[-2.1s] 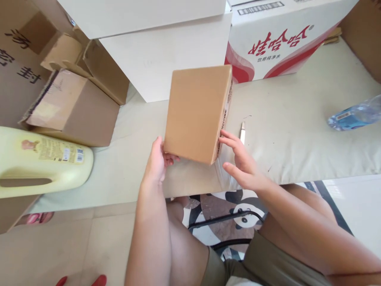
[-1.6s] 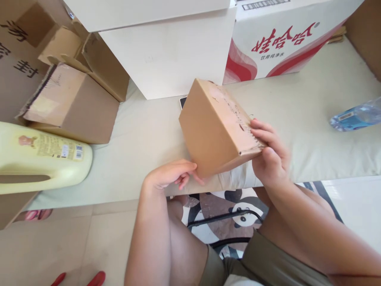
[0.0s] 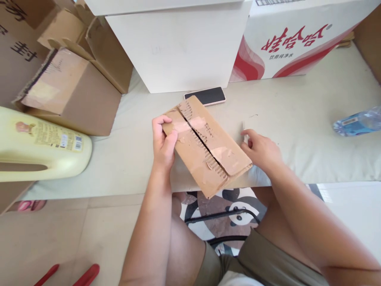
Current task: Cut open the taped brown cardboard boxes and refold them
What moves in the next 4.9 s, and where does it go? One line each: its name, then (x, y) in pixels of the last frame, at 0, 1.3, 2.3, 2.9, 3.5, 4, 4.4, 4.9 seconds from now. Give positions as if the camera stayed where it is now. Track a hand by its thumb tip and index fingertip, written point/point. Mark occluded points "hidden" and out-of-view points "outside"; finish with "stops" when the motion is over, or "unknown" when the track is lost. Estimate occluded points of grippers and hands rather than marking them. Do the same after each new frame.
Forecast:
brown cardboard box with torn seam: (205, 147) (221, 159) (219, 161) (218, 161) (219, 161) (219, 161) (218, 159) (222, 162)
white utility knife: (245, 137) (264, 146) (252, 158) (250, 162) (252, 163) (256, 158) (264, 164) (315, 154)
left hand: (177, 128)/(169, 123) (193, 144)/(189, 133) (193, 143)/(188, 133) stops
right hand: (244, 144)/(240, 137) (242, 138)/(233, 130) (233, 153)/(227, 148) (231, 157)/(225, 151) (233, 158)/(228, 153) (235, 152)/(226, 150) (236, 152)/(231, 158) (315, 127)/(278, 144)

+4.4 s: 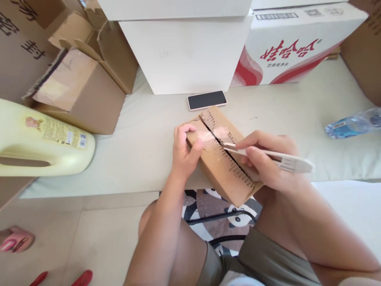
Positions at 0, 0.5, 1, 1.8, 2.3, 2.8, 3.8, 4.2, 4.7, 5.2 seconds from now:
brown cardboard box with torn seam: (223, 156) (230, 156) (223, 151) (199, 126) (217, 141) (208, 131) (211, 144) (198, 126) outside (321, 47)
white utility knife: (268, 156) (312, 145) (257, 140) (265, 142) (263, 138) (262, 134) stops
left hand: (200, 140)/(194, 131) (201, 139)/(195, 131) (199, 137)/(194, 130) (149, 123)/(154, 127) (182, 130)/(181, 129) (170, 131)/(171, 135) unknown
right hand: (242, 148)/(236, 153) (312, 123)/(281, 138) (242, 158)/(240, 143) (253, 154)/(260, 139) (246, 159)/(235, 138) (237, 154)/(240, 148) (267, 139)/(255, 138) (257, 143)/(254, 150) outside unknown

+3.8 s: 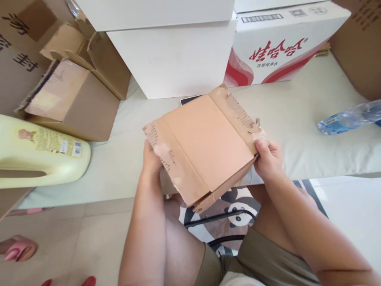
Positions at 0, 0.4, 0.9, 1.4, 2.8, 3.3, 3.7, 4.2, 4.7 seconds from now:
brown cardboard box with torn seam: (204, 147) (191, 129) outside (322, 51) stops
brown taped cardboard box: (73, 101) (73, 101) (73, 101) (73, 101) (73, 101) (66, 100) (137, 113) (201, 135) (204, 137)
right hand: (257, 140)/(247, 139) (247, 145)/(246, 151) outside unknown

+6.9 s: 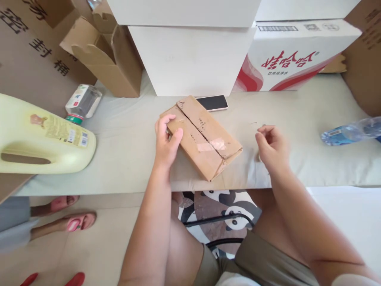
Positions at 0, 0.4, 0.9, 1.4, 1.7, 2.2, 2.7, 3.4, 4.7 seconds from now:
brown taped cardboard box: (201, 137) (203, 136) (204, 136) (202, 137) (202, 137) (201, 134) (185, 133) (211, 131) (198, 141)
white utility knife: (261, 136) (260, 136) (316, 133) (263, 167) (257, 168) (316, 154) (239, 146) hidden (254, 146)
left hand: (184, 128)/(176, 119) (183, 128)/(175, 118) (185, 126)/(177, 118) (185, 126)/(177, 118) (185, 127)/(178, 118) (179, 125)/(171, 118) (154, 124)/(152, 121) (175, 129)/(173, 126) (165, 127)/(163, 128)
right hand: (251, 136)/(249, 134) (260, 146)/(264, 132) (286, 135)/(289, 127) (236, 154)/(234, 156) (230, 156)/(228, 155) (321, 143)/(301, 148) (242, 154)/(233, 138) (226, 157)/(233, 140) (263, 132)/(256, 131)

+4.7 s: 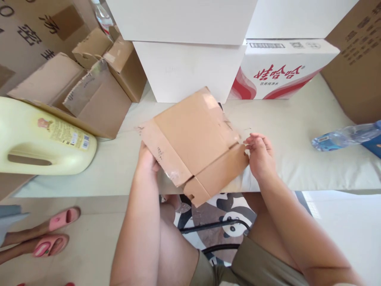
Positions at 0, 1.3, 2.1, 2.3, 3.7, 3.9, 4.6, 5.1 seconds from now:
brown taped cardboard box: (193, 145) (337, 67) hidden hidden hidden hidden hidden hidden
brown taped cardboard box: (77, 97) (77, 97) (77, 97) (41, 102) (207, 147) (203, 147) (209, 122) (199, 150)
left hand: (162, 132)/(161, 133) (151, 130)/(158, 127) (122, 141)/(116, 143) (115, 143)/(110, 145) (171, 126)/(165, 123) (178, 127)/(174, 120) (176, 131)/(188, 144) (171, 133)/(167, 120)

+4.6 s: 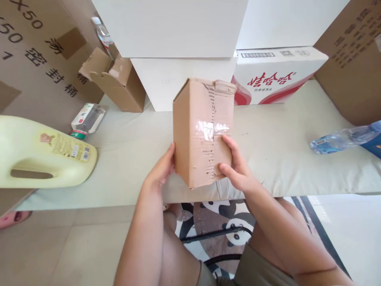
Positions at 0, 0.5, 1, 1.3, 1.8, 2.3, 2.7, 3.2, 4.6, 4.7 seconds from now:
brown taped cardboard box: (204, 132) (199, 159) (202, 160) (203, 158) (209, 156) (207, 157) (206, 157) (205, 157) (189, 149) (192, 148)
white utility knife: (216, 146) (216, 146) (216, 146) (232, 149) (195, 188) (206, 172) (212, 173) (216, 170) (225, 143) (225, 143)
left hand: (174, 140)/(187, 152) (169, 143)/(164, 129) (174, 147)/(168, 137) (175, 146)/(170, 137) (176, 145)/(171, 138) (176, 145)/(171, 138) (176, 145)/(171, 138) (176, 144)/(171, 138) (161, 139)/(167, 145) (162, 139)/(169, 145)
right hand: (222, 164)/(218, 137) (220, 165)/(211, 159) (228, 155)/(230, 147) (232, 152)/(234, 140) (252, 163)/(247, 152) (214, 164)/(210, 160) (216, 166)/(212, 163) (215, 166)/(210, 163) (225, 174)/(216, 149) (225, 175)/(217, 148)

